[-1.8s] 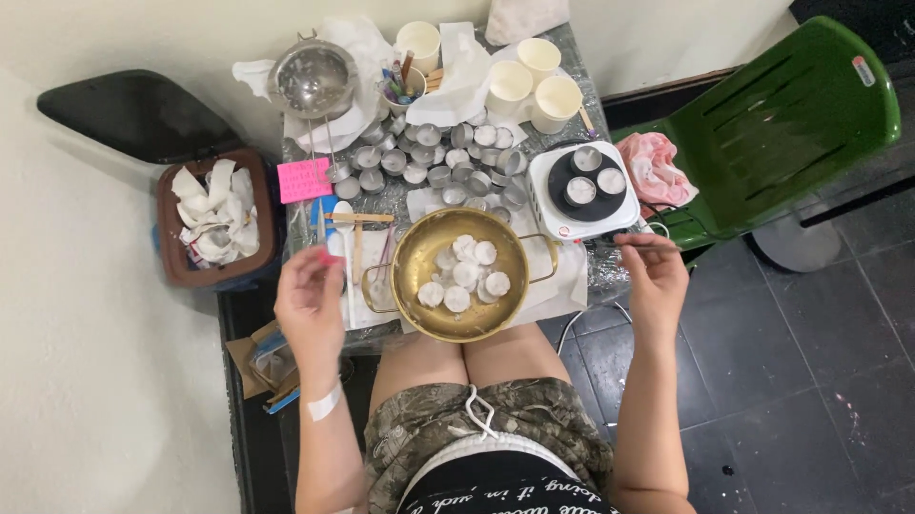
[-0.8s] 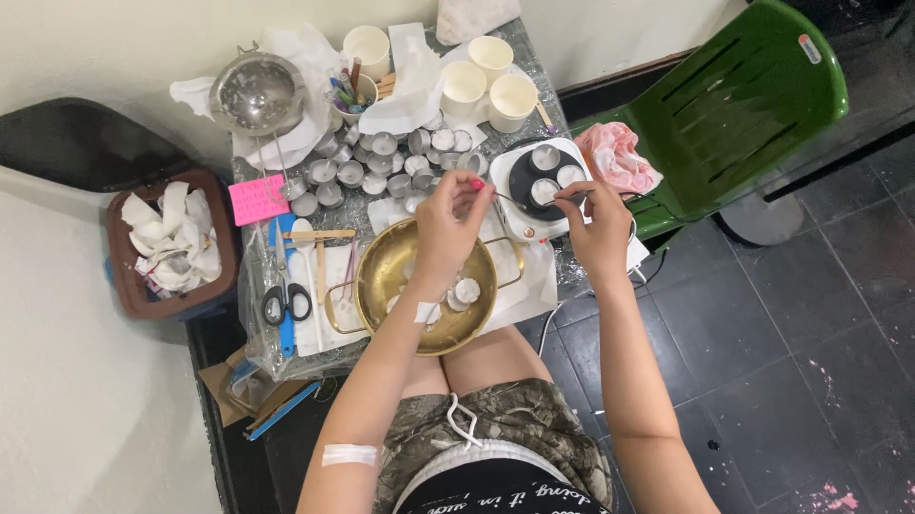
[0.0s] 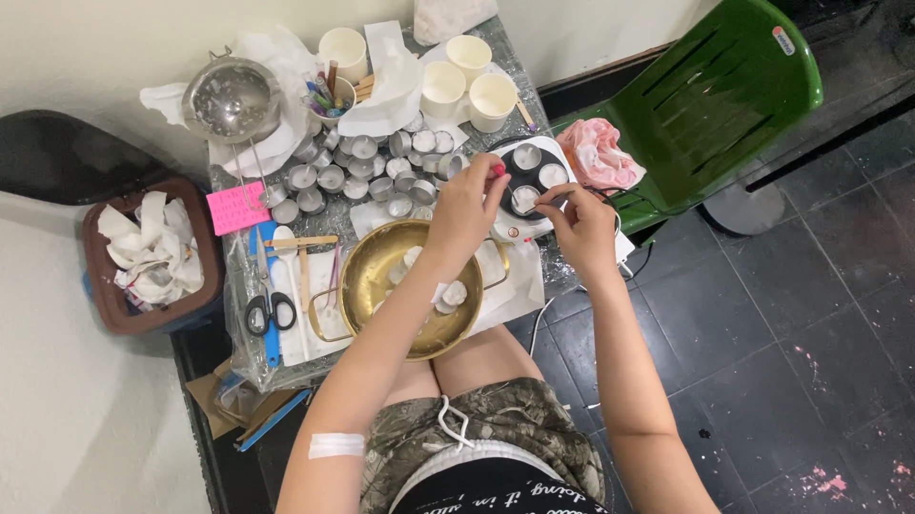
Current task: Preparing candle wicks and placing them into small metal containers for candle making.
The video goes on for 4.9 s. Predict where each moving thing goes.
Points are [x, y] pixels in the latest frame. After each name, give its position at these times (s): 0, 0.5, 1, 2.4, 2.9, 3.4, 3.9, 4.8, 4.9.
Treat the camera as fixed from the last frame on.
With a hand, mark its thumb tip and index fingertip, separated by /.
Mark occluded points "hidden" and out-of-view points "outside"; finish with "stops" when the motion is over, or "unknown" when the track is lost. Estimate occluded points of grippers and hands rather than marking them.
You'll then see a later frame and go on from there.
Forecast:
pink-handled pick tool: [497, 170] [502, 169] [499, 166] [510, 168] [511, 164] [518, 161] [519, 153] [504, 160] [504, 161]
left hand: [507, 178]/[498, 167] [510, 175]/[500, 166] [508, 172]/[501, 163] [521, 174]/[510, 165] [520, 171]/[511, 164] [528, 168]/[518, 161] [526, 158]/[516, 150] [509, 165]/[499, 158] [509, 167]/[499, 158]

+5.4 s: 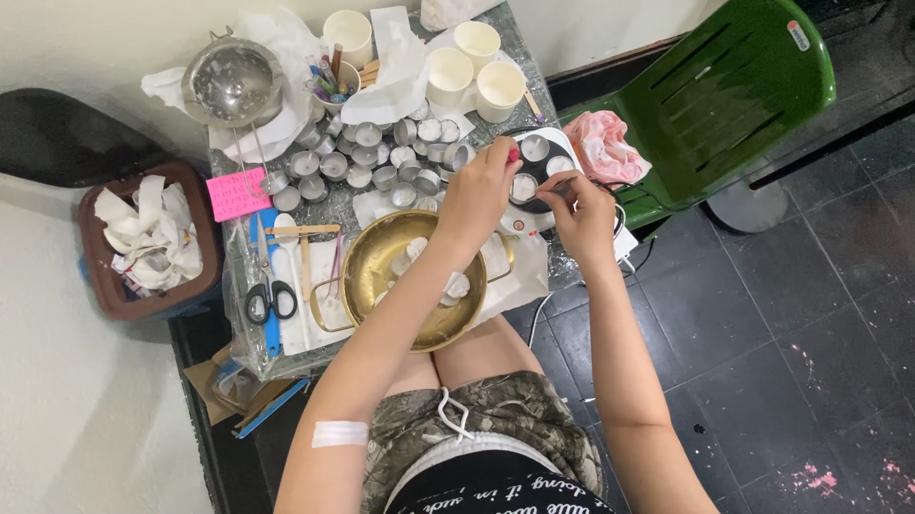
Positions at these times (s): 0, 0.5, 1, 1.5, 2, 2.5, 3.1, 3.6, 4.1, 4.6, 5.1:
metal tweezers: [552, 190] [553, 188] [553, 187] [552, 190] [552, 189] [555, 188] [589, 177] [582, 176] stops
pink-handled pick tool: [513, 154] [505, 152] [501, 148] [515, 153] [519, 145] [518, 144] [513, 145] [531, 155] [533, 156] [540, 162] [542, 164]
left hand: [519, 162]/[509, 154] [513, 159]/[505, 150] [508, 153]/[500, 143] [520, 158]/[511, 148] [524, 148]/[519, 140] [522, 147]/[517, 140] [524, 149]/[515, 142] [542, 162]/[535, 153] stops
right hand: [542, 195]/[546, 188] [543, 194]/[549, 187] [545, 193]/[549, 187] [545, 194]/[547, 187] [545, 195]/[547, 186] [546, 193]/[549, 187] [585, 178]/[592, 167] [571, 179]/[577, 172] stops

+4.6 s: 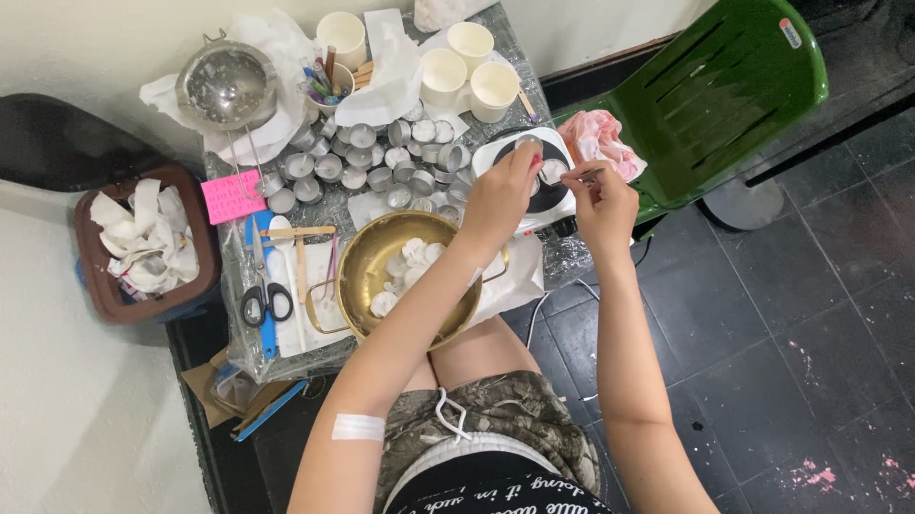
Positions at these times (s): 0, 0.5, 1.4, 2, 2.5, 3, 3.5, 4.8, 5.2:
pink-handled pick tool: [536, 161] [538, 163] hidden hidden hidden hidden hidden [537, 152] [510, 141]
left hand: [542, 164]/[535, 157] [542, 164]/[537, 154] [543, 155]/[539, 147] [546, 164]/[549, 148] [551, 163]/[552, 152] [537, 175]/[554, 148] [534, 173]/[552, 149] [535, 149]/[536, 138] [513, 144]/[511, 135]

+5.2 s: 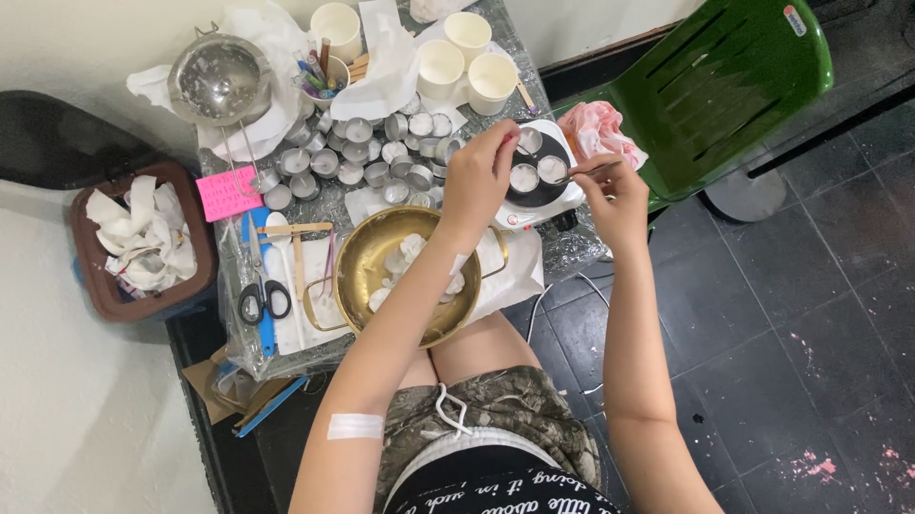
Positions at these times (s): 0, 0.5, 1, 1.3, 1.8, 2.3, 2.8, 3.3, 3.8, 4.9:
metal tweezers: [586, 171] [586, 152] [583, 156] [582, 157] [578, 154] [572, 155] [566, 152] [572, 156] stops
right hand: [577, 175]/[582, 170] [571, 150]/[580, 147] [568, 152]/[575, 148] [568, 157]/[575, 149] [569, 155]/[580, 147] [562, 158]/[570, 150] [561, 157]/[573, 144] [562, 160]/[571, 150] [571, 154]/[580, 147] [570, 158]/[578, 150]

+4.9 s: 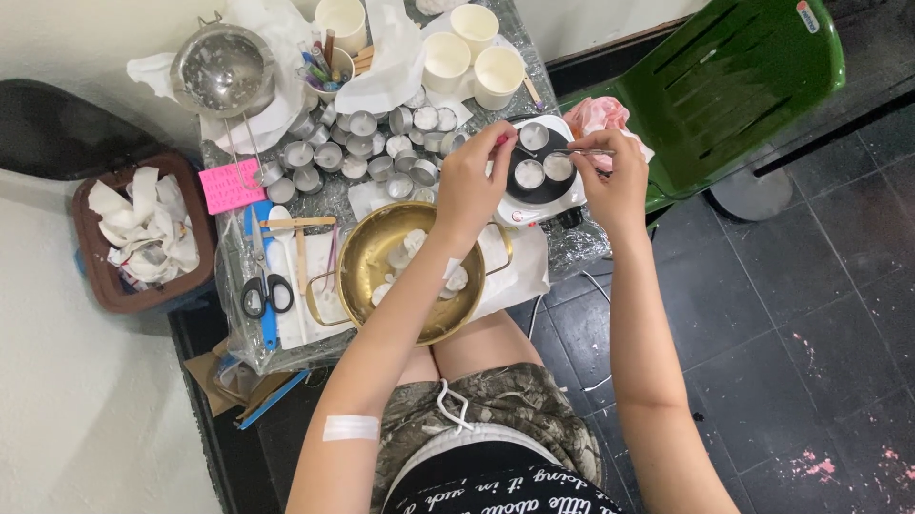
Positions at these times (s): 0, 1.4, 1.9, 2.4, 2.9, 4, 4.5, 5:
metal tweezers: [583, 151] [585, 150] [580, 150] [577, 149] [590, 174] [560, 184] stops
pink-handled pick tool: [502, 140] [499, 140] [499, 144] [496, 144] [493, 147] [508, 162] [513, 151] [522, 147]
left hand: [514, 140]/[511, 131] [511, 142]/[508, 134] [510, 145]/[509, 134] [508, 145]/[506, 135] [503, 149]/[500, 138] [512, 167]/[510, 155] [516, 154]/[514, 145] [528, 149]/[526, 140]
right hand: [574, 155]/[582, 146] [577, 153]/[584, 146] [573, 156]/[580, 145] [571, 155]/[578, 145] [586, 169]/[598, 156] [554, 185]/[564, 180] stops

